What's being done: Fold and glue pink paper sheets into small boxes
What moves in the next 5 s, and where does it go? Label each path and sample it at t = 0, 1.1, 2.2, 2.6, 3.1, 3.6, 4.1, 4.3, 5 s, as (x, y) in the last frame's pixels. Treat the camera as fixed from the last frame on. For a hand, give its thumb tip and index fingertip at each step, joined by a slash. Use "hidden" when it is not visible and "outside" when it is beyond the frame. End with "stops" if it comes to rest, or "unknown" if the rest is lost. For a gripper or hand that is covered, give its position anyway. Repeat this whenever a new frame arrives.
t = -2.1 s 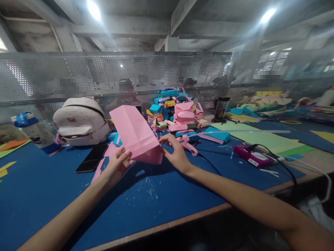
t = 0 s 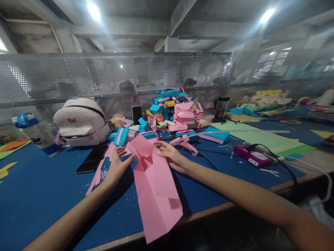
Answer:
pink folded paper box: (154, 183) (139, 169) (148, 162) (144, 148) (140, 146) (137, 144) (126, 133) stops
pink hot glue gun: (185, 143) (185, 143) (185, 143) (185, 143) (185, 143) (185, 143) (183, 143) (181, 142) (153, 131)
left hand: (135, 153)/(129, 148) (129, 150)/(128, 146) (137, 159)/(138, 143) (139, 167)/(129, 137) (137, 159)/(127, 134) (130, 151)/(122, 134) (130, 151)/(111, 132) (130, 152)/(108, 132) (132, 153)/(114, 133)
right hand: (157, 153)/(156, 144) (126, 182)/(145, 177) (132, 147)/(138, 157) (134, 146)/(145, 156) (135, 146)/(152, 151) (163, 145)/(160, 153) (183, 150)/(185, 150) (178, 146)/(181, 151) (154, 138)/(158, 147)

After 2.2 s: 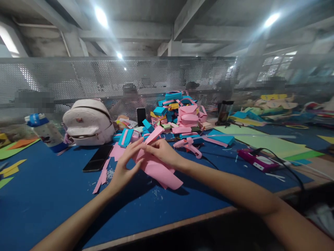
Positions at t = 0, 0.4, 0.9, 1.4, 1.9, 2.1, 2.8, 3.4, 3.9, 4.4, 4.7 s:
pink folded paper box: (154, 162) (151, 148) (148, 146) (143, 144) (133, 134) (130, 133) (132, 134) stops
pink hot glue gun: (188, 144) (188, 144) (188, 144) (188, 144) (188, 145) (185, 144) (161, 132) (158, 133) (158, 133) (160, 132) (161, 131)
left hand: (144, 159)/(145, 144) (147, 166)/(137, 137) (144, 158)/(135, 134) (138, 151)/(130, 134) (137, 151)/(120, 132) (137, 152)/(117, 132) (139, 153)/(122, 133) stops
right hand: (140, 147)/(145, 157) (143, 146)/(153, 155) (143, 146)/(159, 151) (170, 145)/(166, 154) (187, 152)/(190, 152) (182, 148)/(185, 153) (161, 138)/(165, 148) (159, 140)/(167, 150) (159, 139)/(167, 148) (162, 138)/(168, 147) (163, 137)/(170, 146)

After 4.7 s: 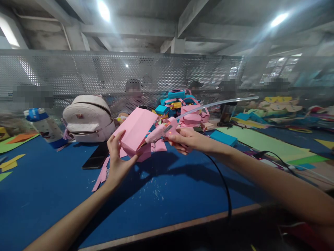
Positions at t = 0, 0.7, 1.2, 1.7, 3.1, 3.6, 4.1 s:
pink hot glue gun: (165, 130) (171, 128) (174, 126) (176, 125) (182, 132) (184, 142) hidden
right hand: (167, 136)/(174, 146) (173, 133)/(181, 143) (176, 132)/(183, 141) (177, 132)/(186, 140) (179, 137)/(184, 143) (183, 147)/(184, 148) unknown

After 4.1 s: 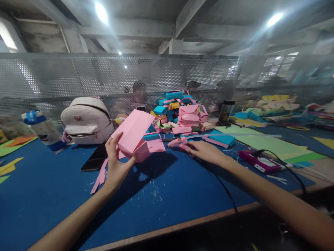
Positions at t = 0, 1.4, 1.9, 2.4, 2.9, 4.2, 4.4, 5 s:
pink folded paper box: (134, 135) (141, 136) (141, 137) (142, 139) stops
left hand: (138, 154)/(122, 133) (143, 159)/(128, 135) (144, 160)/(129, 136) (144, 160)/(132, 136) stops

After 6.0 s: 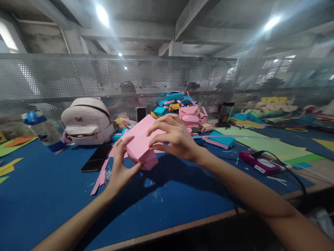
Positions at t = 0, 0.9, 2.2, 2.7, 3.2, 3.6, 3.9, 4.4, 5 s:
pink folded paper box: (142, 141) (141, 141) (143, 140) (142, 142) (142, 142) (140, 141) (140, 141) (132, 143) (132, 142)
left hand: (145, 159)/(133, 138) (144, 159)/(133, 138) (144, 159)/(134, 138) (144, 160)/(134, 138) (144, 159)/(133, 138) (143, 158)/(132, 137) (143, 157)/(131, 136) (128, 144)/(118, 135) (128, 144)/(119, 135)
right hand: (149, 145)/(150, 146) (145, 150)/(144, 151) (140, 158)/(141, 159) (143, 155)/(144, 153) (146, 152)/(146, 150) (148, 147)/(148, 146) (150, 143)/(149, 143) (152, 130)/(151, 132) (149, 138)/(151, 139)

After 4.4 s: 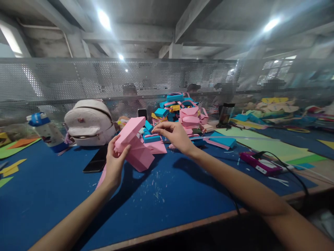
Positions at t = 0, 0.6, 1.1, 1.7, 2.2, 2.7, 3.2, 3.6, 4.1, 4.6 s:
pink folded paper box: (134, 144) (134, 142) (129, 140) (109, 129) (112, 130) (128, 142) (131, 142) (111, 130) (126, 140) (142, 151)
left hand: (130, 145)/(121, 135) (130, 145)/(122, 136) (124, 142)/(116, 133) (107, 133)/(92, 125) (110, 135)/(96, 126) (115, 139)/(124, 136) (115, 138)/(126, 135) (92, 133)/(107, 127) unknown
right hand: (154, 131)/(153, 133) (151, 138)/(153, 140) (148, 142)/(149, 144) (143, 151)/(149, 154) (124, 169)/(126, 170) (151, 153)/(152, 155) (160, 159)/(156, 161) (141, 169)/(139, 172) (154, 137)/(152, 130) (169, 150)/(166, 148)

